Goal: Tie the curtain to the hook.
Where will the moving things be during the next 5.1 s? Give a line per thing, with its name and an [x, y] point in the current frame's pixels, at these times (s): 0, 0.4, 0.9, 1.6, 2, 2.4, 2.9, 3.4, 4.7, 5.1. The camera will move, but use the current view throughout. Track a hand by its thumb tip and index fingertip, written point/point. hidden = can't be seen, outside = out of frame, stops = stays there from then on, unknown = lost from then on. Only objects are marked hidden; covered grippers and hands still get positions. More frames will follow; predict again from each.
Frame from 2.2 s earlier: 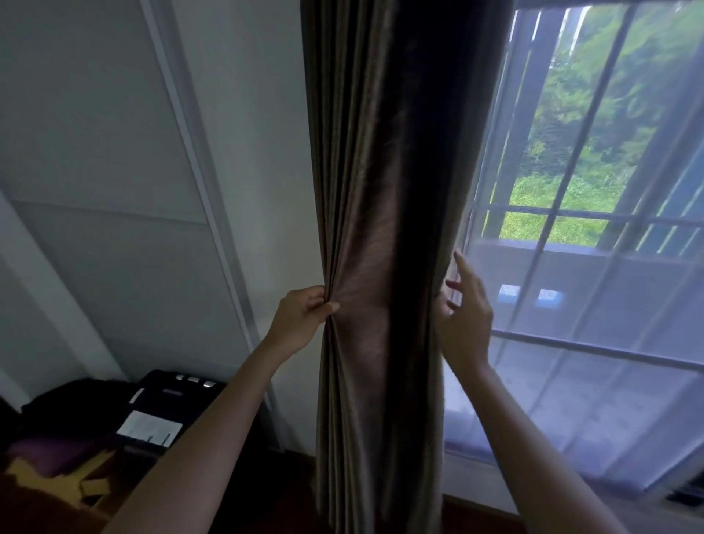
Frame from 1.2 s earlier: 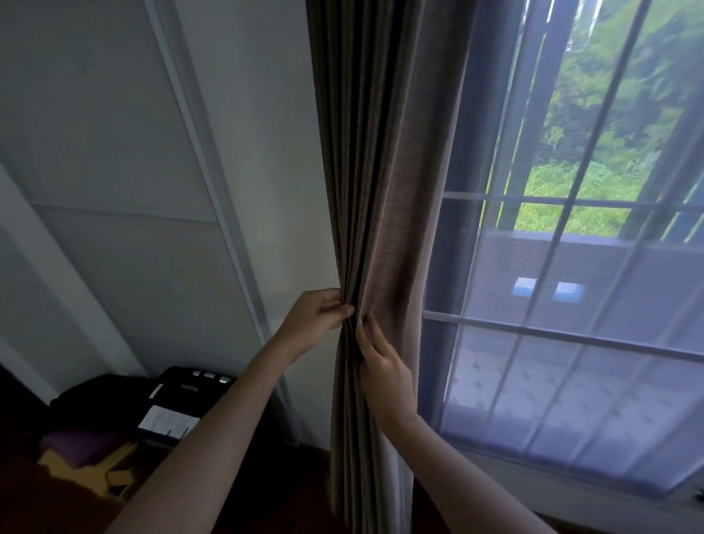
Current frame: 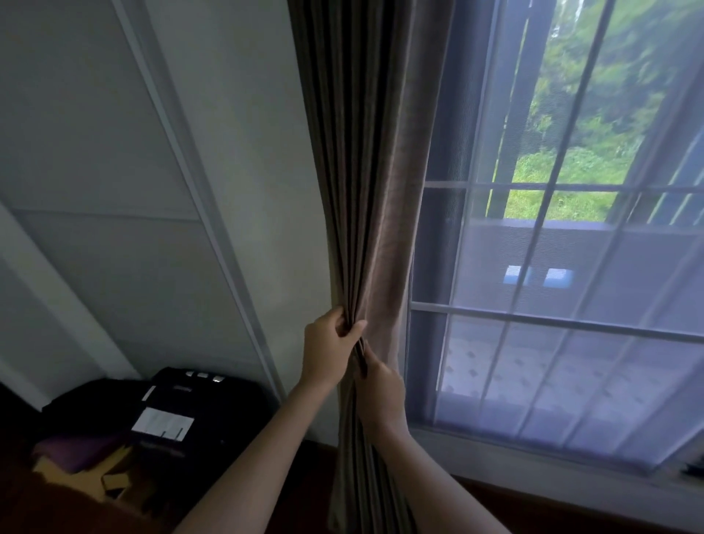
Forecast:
brown pleated curtain: [371, 253] [368, 260] [366, 249] [381, 228] [388, 229] [397, 226] [398, 234] [407, 224] [394, 217] [386, 218]
brown fabric tieback strap: hidden hidden hidden [335, 387] [335, 387] [335, 387] [335, 387] [343, 354] [361, 343] [355, 352]
left hand: [363, 319]/[353, 327] [344, 324]/[345, 323] [343, 318]/[341, 318] [365, 311]/[354, 295] [368, 321]/[372, 316] [377, 326]/[384, 326] [369, 318]/[374, 307] [352, 316]/[346, 319] [379, 335]/[360, 336] [381, 343]/[359, 336]
right hand: [364, 365]/[361, 331] [374, 343]/[391, 311] [356, 352]/[377, 297] [370, 322]/[377, 318] [376, 316]/[389, 324] [362, 297]/[379, 311] [380, 293]/[386, 300] [379, 284]/[386, 297] [369, 290]/[386, 312] [362, 291]/[375, 310]

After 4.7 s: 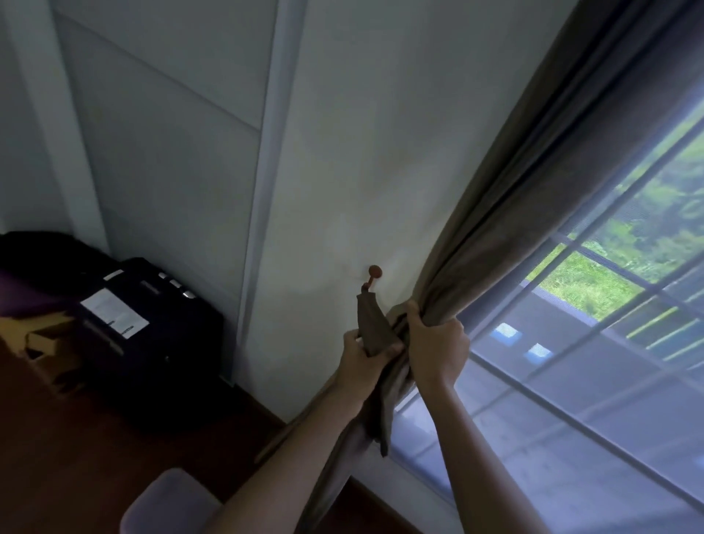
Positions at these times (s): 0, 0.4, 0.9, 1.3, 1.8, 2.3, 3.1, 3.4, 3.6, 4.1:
brown pleated curtain: [484, 237] [477, 235] [471, 247] [479, 242] [480, 247] [486, 248] [456, 262] [448, 262] [456, 260] [462, 257]
brown fabric tieback strap: [385, 350] [380, 359] [395, 387] [401, 377] [420, 402] [430, 389] [424, 396] [422, 400] [419, 379] [427, 387]
left hand: [399, 347]/[375, 337] [400, 357]/[379, 339] [410, 380]/[396, 344] [412, 376]/[385, 342] [431, 375]/[399, 312] [429, 359]/[402, 342] [425, 359]/[400, 334] [421, 360]/[398, 337] [424, 359]/[401, 338] [421, 354]/[396, 337]
right hand: [415, 297]/[420, 328] [408, 296]/[414, 322] [410, 300]/[422, 328] [412, 304]/[423, 327] [417, 305]/[428, 329] [422, 342]/[422, 335] [424, 376]/[421, 370] [407, 373]/[410, 379] [415, 378]/[417, 372] [425, 365]/[418, 359]

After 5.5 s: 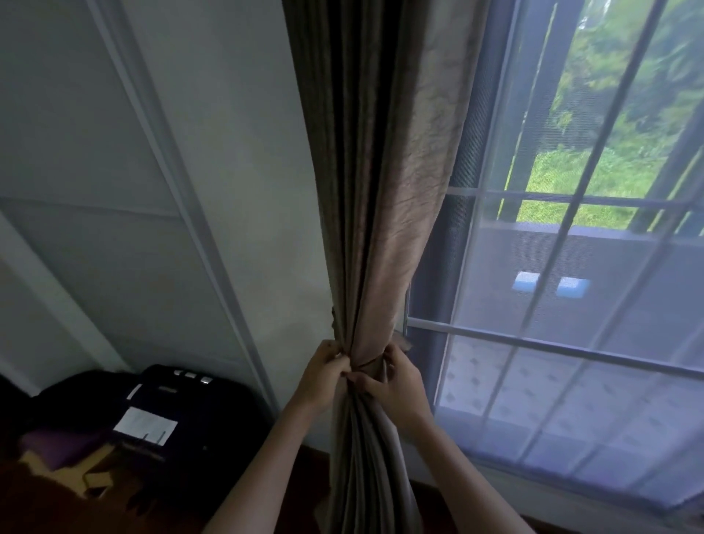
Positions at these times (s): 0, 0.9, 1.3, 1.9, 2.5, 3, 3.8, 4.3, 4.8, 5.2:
brown pleated curtain: [376, 248] [382, 246] [379, 245] [395, 243] [391, 250] [388, 246] [391, 242] [375, 254] [382, 259] [385, 251]
brown fabric tieback strap: [368, 371] [362, 353] [366, 360] [367, 359] [358, 362] [354, 369] [366, 377] [366, 397] [393, 406] [422, 402]
left hand: [352, 363]/[350, 365] [356, 329]/[362, 338] [359, 334]/[361, 338] [357, 339]/[353, 326] [334, 398]/[334, 386] [371, 434]/[380, 411] [351, 351]/[353, 366] [346, 385]/[359, 390] [373, 393]/[392, 379] [400, 387]/[403, 377]
right hand: [352, 376]/[368, 348] [372, 360]/[378, 347] [372, 361]/[373, 347] [380, 361]/[382, 338] [372, 363]/[400, 347] [353, 387]/[369, 406] [366, 395]/[375, 403] [378, 425]/[382, 419] [411, 445]/[425, 457] [475, 445]/[487, 456]

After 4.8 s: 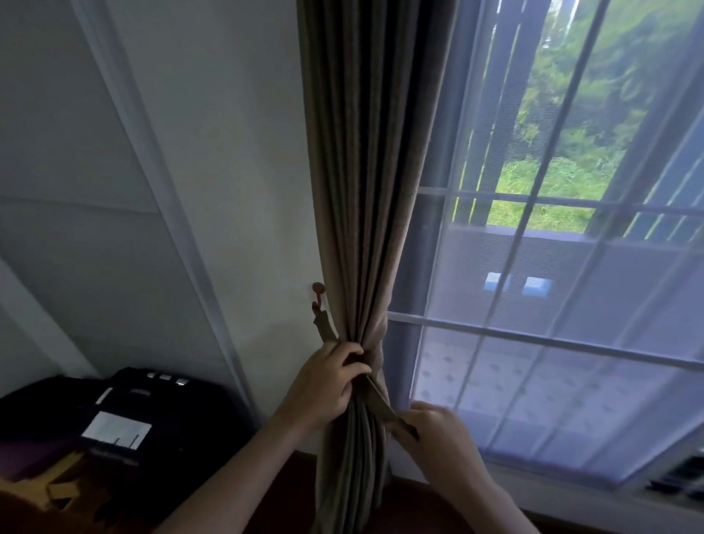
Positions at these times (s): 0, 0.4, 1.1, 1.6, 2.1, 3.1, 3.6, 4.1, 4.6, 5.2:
brown pleated curtain: [361, 253] [365, 245] [356, 222] [243, 197] [230, 189] [255, 197] [296, 203] [327, 210] [329, 242] [329, 242]
brown fabric tieback strap: [371, 391] [398, 387] [412, 351] [328, 340] [297, 328] [293, 329] [318, 335] [330, 343] [334, 348] [324, 340]
left hand: [352, 379]/[370, 365] [378, 372]/[380, 363] [393, 318]/[388, 302] [297, 316]/[295, 317] [266, 320]/[266, 318] [288, 309]/[299, 293] [297, 345]/[310, 341] [324, 311]/[314, 311] [316, 356]/[316, 345] [300, 339]/[298, 330]
right hand: [388, 424]/[400, 435] [445, 421]/[456, 430] [472, 355]/[471, 352] [364, 316]/[356, 316] [318, 306]/[316, 295] [304, 328]/[295, 324] [337, 308]/[332, 301] [336, 294]/[343, 297] [354, 349]/[346, 343] [352, 339]/[350, 338]

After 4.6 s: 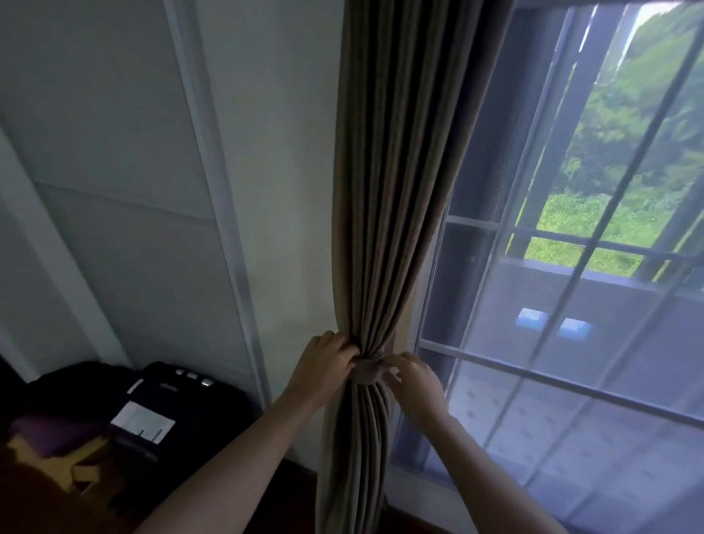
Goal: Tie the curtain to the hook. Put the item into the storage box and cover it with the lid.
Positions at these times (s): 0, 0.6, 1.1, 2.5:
brown fabric tieback strap: [367, 371] [358, 362] [357, 368] [333, 375]
left hand: [349, 377]/[350, 367] [335, 358]/[333, 348] [328, 369]/[328, 371] [308, 388]/[309, 349]
right hand: [387, 375]/[380, 368] [386, 364]/[383, 363] [389, 397]/[381, 401] [380, 453]/[415, 420]

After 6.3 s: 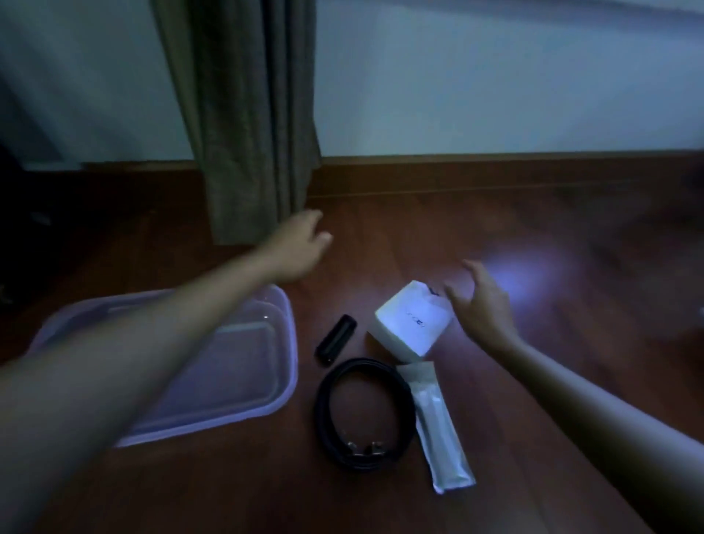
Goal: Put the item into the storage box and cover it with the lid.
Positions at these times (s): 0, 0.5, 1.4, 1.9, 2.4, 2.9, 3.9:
small white cardboard box: [411, 320] [428, 317] [196, 363] [135, 359] [112, 361] stops
coiled black belt: [365, 414] [365, 414] [365, 414] [365, 414] [365, 414] [365, 414] [370, 377]
left hand: [317, 232]/[309, 211] [411, 292]/[402, 295] [162, 368]/[173, 342] [27, 380]/[40, 353] [46, 349]/[25, 326] [337, 380]/[346, 373] [316, 368]/[314, 356]
right hand: [443, 284]/[461, 261] [436, 320]/[424, 321] [225, 347]/[224, 356] [165, 336]/[174, 339] [170, 328]/[164, 335] [374, 379]/[380, 344] [371, 342]/[374, 341]

